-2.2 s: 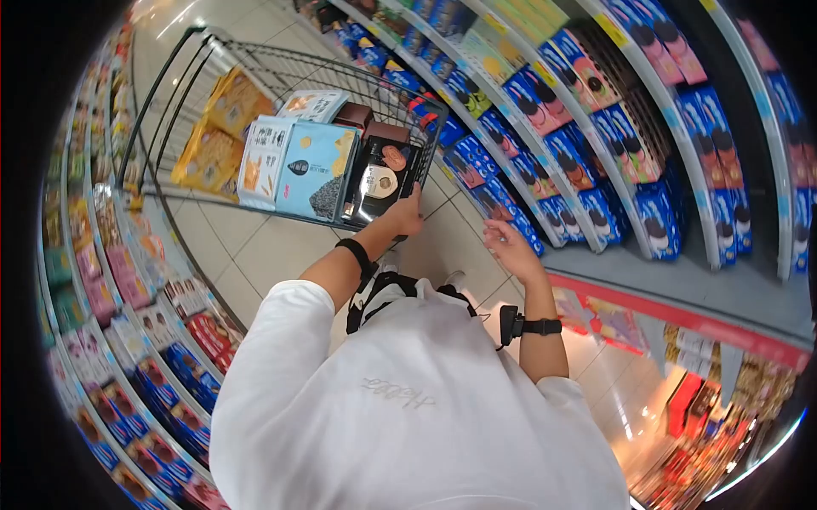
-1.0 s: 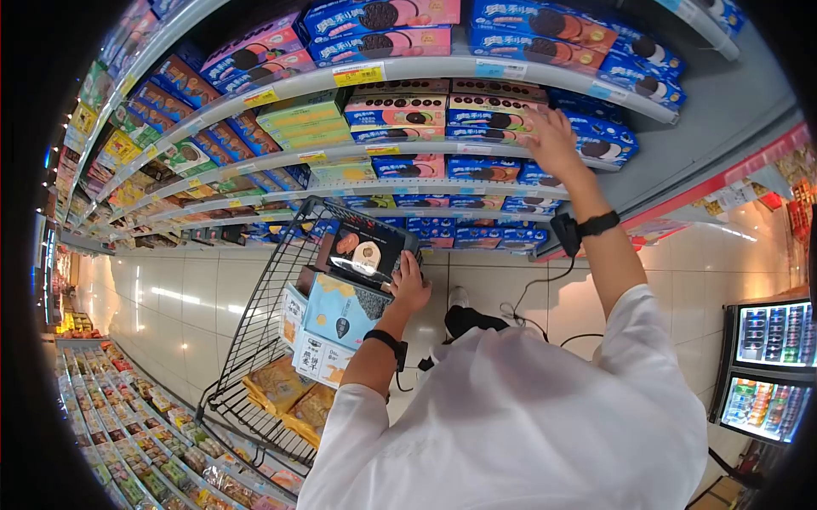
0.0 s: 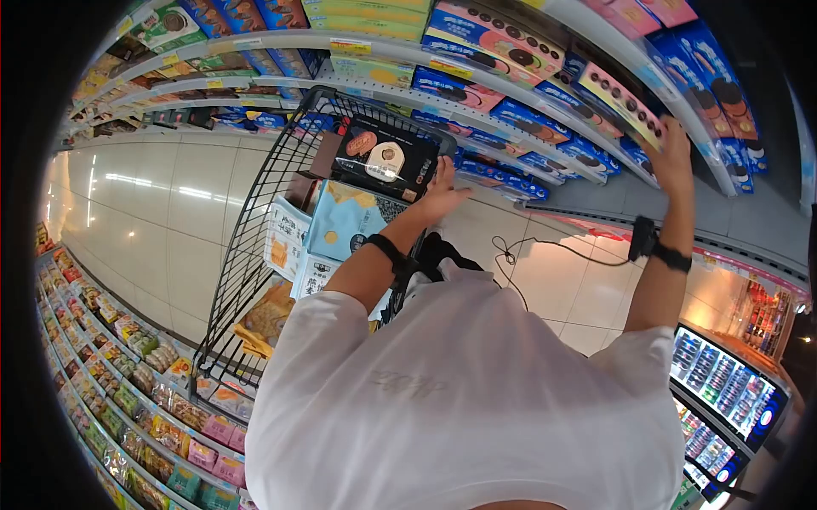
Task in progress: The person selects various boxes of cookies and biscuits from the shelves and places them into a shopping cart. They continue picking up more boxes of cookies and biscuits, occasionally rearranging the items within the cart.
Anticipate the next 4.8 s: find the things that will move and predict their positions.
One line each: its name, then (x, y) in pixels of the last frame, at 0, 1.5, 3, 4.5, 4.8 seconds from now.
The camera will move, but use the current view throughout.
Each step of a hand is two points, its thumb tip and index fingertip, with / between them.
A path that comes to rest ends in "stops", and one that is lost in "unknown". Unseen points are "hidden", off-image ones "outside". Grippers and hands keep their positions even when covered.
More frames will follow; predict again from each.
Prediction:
pink, green and blue Oreo box: (622, 102) (388, 195) (390, 193) stops
pink, green and blue Oreo box: hidden hidden (458, 128) (400, 175) (405, 177)
left hand: (473, 190)/(445, 158) (376, 188)/(367, 177) (360, 174)/(355, 159) (381, 172)/(370, 149) (385, 172)/(377, 150)
right hand: (646, 142)/(659, 120) (507, 120)/(511, 104) (513, 164)/(514, 132) (603, 94)/(616, 70) (603, 105)/(614, 71)

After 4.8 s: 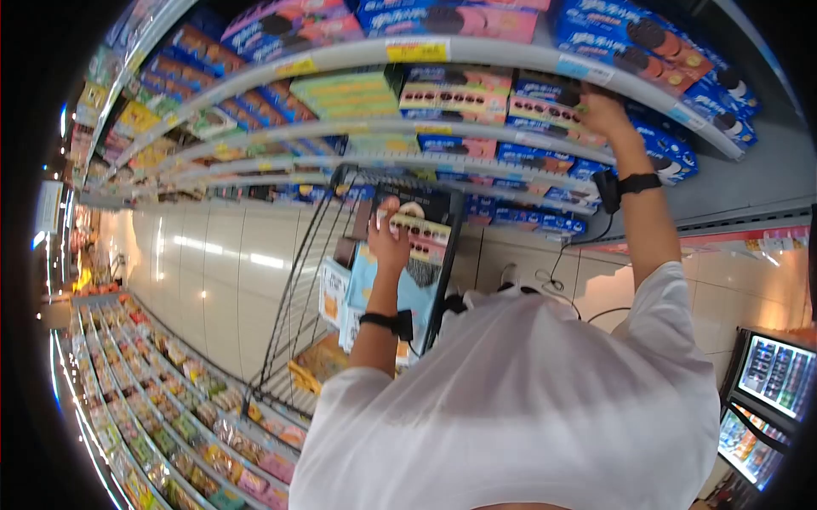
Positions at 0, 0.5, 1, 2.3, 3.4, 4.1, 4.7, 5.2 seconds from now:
pink, green and blue Oreo box: (551, 92) (560, 89) (548, 127) (404, 197) (410, 206) stops
pink, green and blue Oreo box: hidden hidden hidden hidden hidden hidden (551, 89) (479, 76)
left hand: (401, 228)/(391, 210) (402, 237)/(390, 224) (410, 239)/(395, 226) (396, 243)/(378, 223) (390, 217)/(374, 204) (393, 219)/(376, 199) (421, 228)/(410, 208) (405, 239)/(392, 221)
right hand: (577, 117)/(576, 79) (590, 110)/(587, 81) (571, 164)/(579, 133) (418, 214)/(417, 195) (436, 195)/(432, 182) (575, 135)/(575, 107) (541, 96)/(547, 70) (489, 89)/(493, 57)

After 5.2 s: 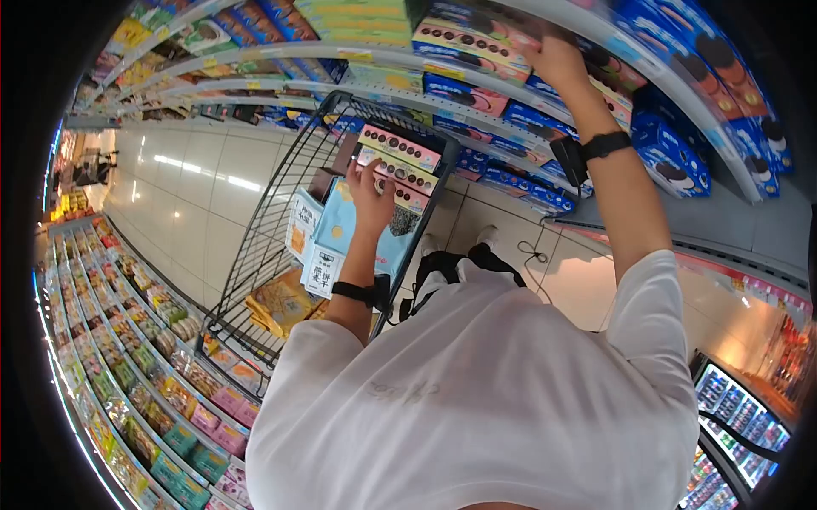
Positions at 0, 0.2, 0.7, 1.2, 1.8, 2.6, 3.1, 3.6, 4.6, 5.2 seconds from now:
pink, green and blue Oreo box: (511, 28) (511, 29) (452, 112) (377, 191) (383, 190) (384, 191) (382, 189) (382, 188) (388, 187) (378, 190)
pink, green and blue Oreo box: hidden hidden hidden hidden hidden (493, 18) (512, 40) (517, 75) (397, 171) (383, 164)
left hand: (388, 181)/(378, 159) (354, 189)/(342, 172) (347, 200)/(337, 186) (349, 205)/(335, 184) (362, 184)/(342, 170) (374, 182)/(340, 167) (383, 185)/(356, 167) (385, 179)/(354, 163) (386, 188)/(357, 169) (373, 196)/(336, 171)
right hand: (519, 43)/(532, 14) (511, 43)/(532, 17) (482, 155)/(496, 127) (399, 196)/(404, 168) (407, 178)/(423, 140) (520, 38)/(543, 8) (539, 57)/(548, 50) (556, 132)/(571, 99) (434, 182)/(431, 166) (417, 201)/(414, 170)

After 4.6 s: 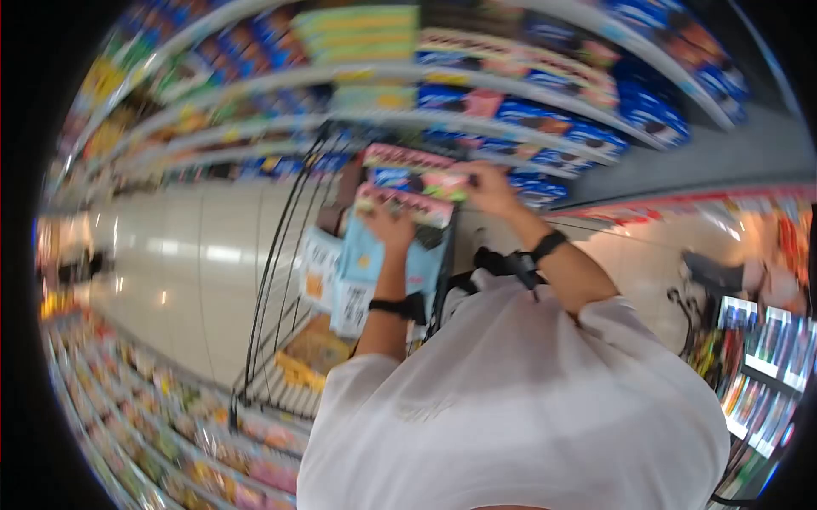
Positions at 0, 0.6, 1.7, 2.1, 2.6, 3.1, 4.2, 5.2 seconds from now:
black wire shopping cart: (345, 268) (345, 268) (345, 268) (345, 268) (345, 268) (345, 268) (345, 268) (363, 288)
pink, green and blue Oreo box: (406, 204) (398, 206) (418, 207) (421, 209) (412, 203) (417, 208) (411, 225) (411, 225)
pink, green and blue Oreo box: (419, 182) (399, 179) (413, 180) (416, 180) (420, 181) (420, 180) (447, 356) (447, 356)
pink, green and blue Oreo box: hidden (556, 37) (594, 45) (582, 47) (593, 53) (589, 60) (472, 354) (472, 354)
left hand: (405, 205)/(371, 192) (398, 213)/(354, 195) (397, 188)/(372, 175) (410, 180)/(356, 179) (427, 176)/(374, 181) (428, 177)/(376, 179) (412, 246)/(396, 232) (457, 290)/(452, 273)
right hand: (459, 185)/(453, 170) (445, 208)/(435, 179) (624, 81)/(627, 67) (594, 54)/(594, 45) (595, 69)/(597, 44) (591, 94)/(594, 66) (475, 140)/(470, 123) (578, 88)/(575, 66)

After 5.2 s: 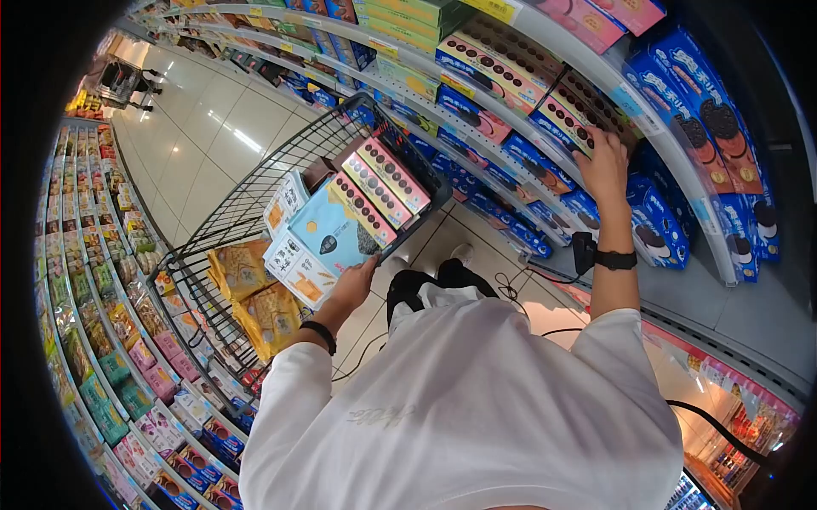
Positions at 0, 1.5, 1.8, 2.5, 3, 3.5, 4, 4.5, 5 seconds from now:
black wire shopping cart: (306, 229) (277, 284) (279, 278) (284, 238) (285, 227) (280, 216) (281, 246) (277, 227) (277, 227)
pink, green and blue Oreo box: (363, 210) (363, 210) (363, 210) (318, 307) (308, 304) (304, 302) (296, 303) stops
pink, green and blue Oreo box: (568, 124) (568, 124) (568, 124) (568, 124) (568, 124) (569, 122) (557, 131) (354, 269) (362, 264)
left hand: (371, 273)/(376, 257) (288, 341)/(263, 343) (295, 340)/(279, 348) (313, 315)/(298, 307) (315, 299)/(301, 289) (311, 299)/(299, 288) (310, 296)/(298, 286) (311, 286)/(306, 279) (310, 287)/(305, 281)
right hand: (581, 155)/(590, 131) (400, 313)/(399, 305) (404, 268)/(415, 240) (456, 219)/(453, 201) (587, 158)/(595, 138) (583, 158)/(597, 136) (576, 166)/(587, 138) (360, 283)/(373, 256) (374, 282)/(382, 262)

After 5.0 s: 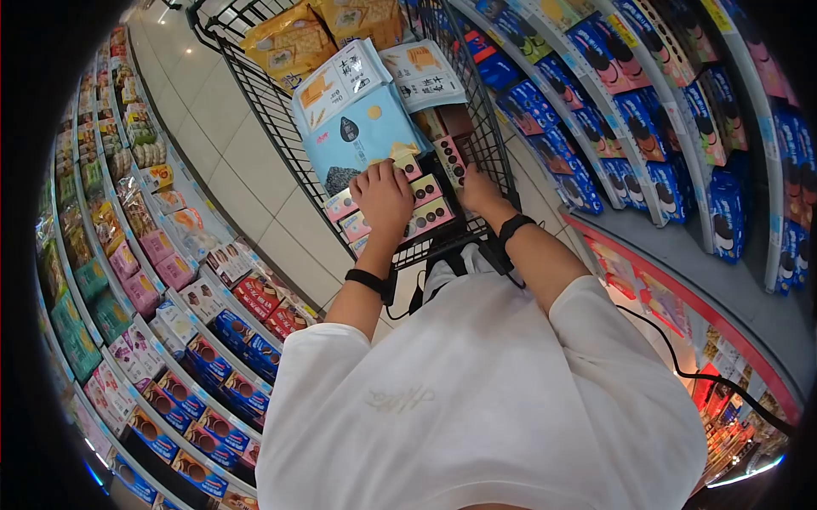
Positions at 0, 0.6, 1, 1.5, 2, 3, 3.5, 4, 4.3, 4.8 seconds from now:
pink, green and blue Oreo box: (454, 166) (473, 173) (497, 189) (519, 198) (513, 197) (463, 172) (455, 164) (466, 184) stops
pink, green and blue Oreo box: hidden hidden (709, 108) (708, 110) (721, 119) (477, 152) (467, 141) (479, 174) (471, 172) (494, 168)
left hand: (399, 172)/(390, 163) (404, 161)/(399, 151) (488, 140)/(490, 127) (520, 150)/(520, 138) (501, 144)/(495, 131) (470, 135)/(463, 118) (461, 136)/(454, 115) (458, 151)/(457, 135) (458, 144)/(461, 127) (487, 121)/(480, 108)
right hand: (460, 191)/(474, 171) (520, 154)/(511, 137) (712, 136)/(717, 126) (714, 144)/(718, 130) (719, 154)/(735, 145) (482, 181)/(481, 159) (469, 167)/(470, 146) (502, 176)/(484, 151) (657, 154)/(658, 136) (686, 95)/(697, 80)

